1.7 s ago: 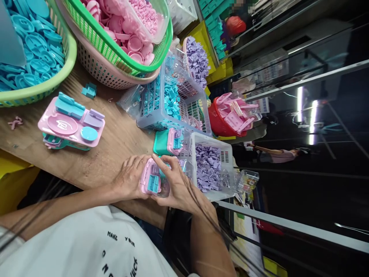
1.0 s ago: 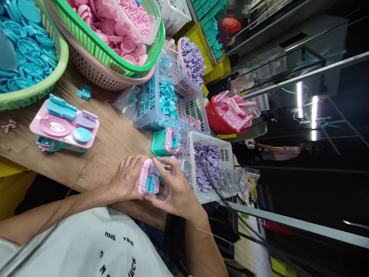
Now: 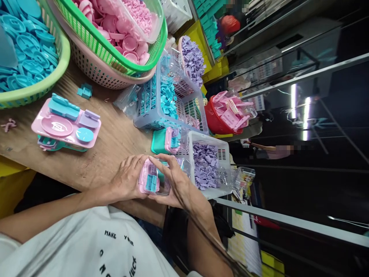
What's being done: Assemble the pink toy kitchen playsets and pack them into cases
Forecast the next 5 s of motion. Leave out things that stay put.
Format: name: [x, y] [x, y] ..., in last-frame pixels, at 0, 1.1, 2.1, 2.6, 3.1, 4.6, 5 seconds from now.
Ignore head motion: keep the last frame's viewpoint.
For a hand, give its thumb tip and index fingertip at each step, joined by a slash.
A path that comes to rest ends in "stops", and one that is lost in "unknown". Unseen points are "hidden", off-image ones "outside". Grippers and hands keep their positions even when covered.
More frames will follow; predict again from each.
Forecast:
pink and teal toy kitchen playset: [149, 178] [151, 179] [145, 168] [173, 134] [171, 140] stops
pink and teal toy kitchen playset: [65, 124] [65, 124] [65, 124] [65, 124] [74, 129] [136, 173] [135, 176]
clear plastic cover: [158, 179] [158, 180] [153, 169] [181, 132] [176, 139] stops
clear plastic cover: hidden hidden hidden hidden hidden [165, 198] [144, 187]
left hand: [149, 193]/[150, 159] [151, 190]/[150, 159] [150, 188]/[146, 152] [151, 158]/[164, 138] [96, 135]/[97, 105] [136, 197]/[137, 151] [137, 197]/[137, 157]
right hand: [149, 194]/[148, 157] [147, 193]/[147, 160] [144, 186]/[164, 171] [190, 148]/[201, 133] unknown

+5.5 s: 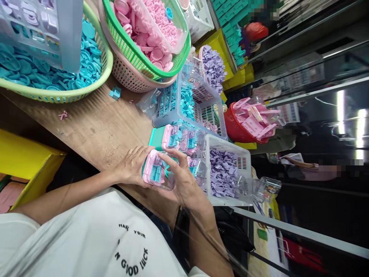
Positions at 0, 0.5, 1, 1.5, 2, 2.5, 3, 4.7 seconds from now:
right hand: [154, 183]/[158, 155] [154, 185]/[155, 157] [153, 187]/[153, 156] [154, 186]/[153, 157] [154, 185]/[148, 156] [151, 185]/[149, 155] [153, 187]/[150, 157] [150, 173]/[179, 165]

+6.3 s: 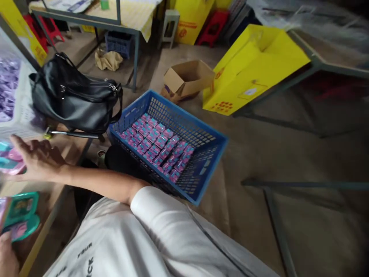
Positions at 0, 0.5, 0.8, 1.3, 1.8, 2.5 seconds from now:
pink and teal toy kitchen playset: hidden hidden hidden [137, 144] [127, 140] [128, 139]
pink and teal toy kitchen playset: hidden hidden [126, 152] [149, 132] [136, 136] [133, 133]
clear plastic cover: hidden hidden hidden [137, 144] [128, 140] [129, 140]

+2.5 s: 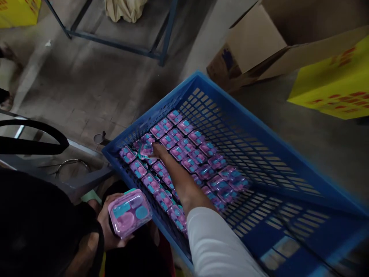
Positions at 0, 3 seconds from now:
right hand: [149, 155]/[152, 146] outside

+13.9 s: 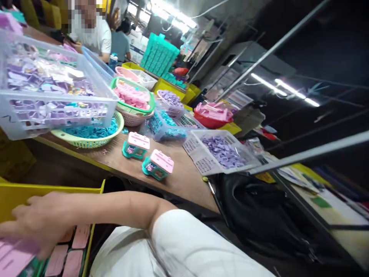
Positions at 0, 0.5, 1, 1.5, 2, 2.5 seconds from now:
teal toy kitchen base with pink top: [136, 145] [136, 145] [136, 145] [136, 145] [136, 145] [131, 134]
teal toy kitchen base with pink top: [159, 165] [159, 165] [159, 165] [153, 157] [151, 145] [154, 142]
teal toy kitchen base with pink top: [127, 207] [219, 158] [194, 155] [186, 163] [185, 152] [185, 152]
teal toy kitchen base with pink top: [17, 255] [227, 180] [236, 172] [236, 172] [212, 165] [231, 152]
right hand: [40, 238]/[8, 233] [212, 186]/[209, 172] [190, 165]/[197, 143] [183, 172]/[182, 157] [198, 181]/[202, 161] [184, 165]/[188, 144]

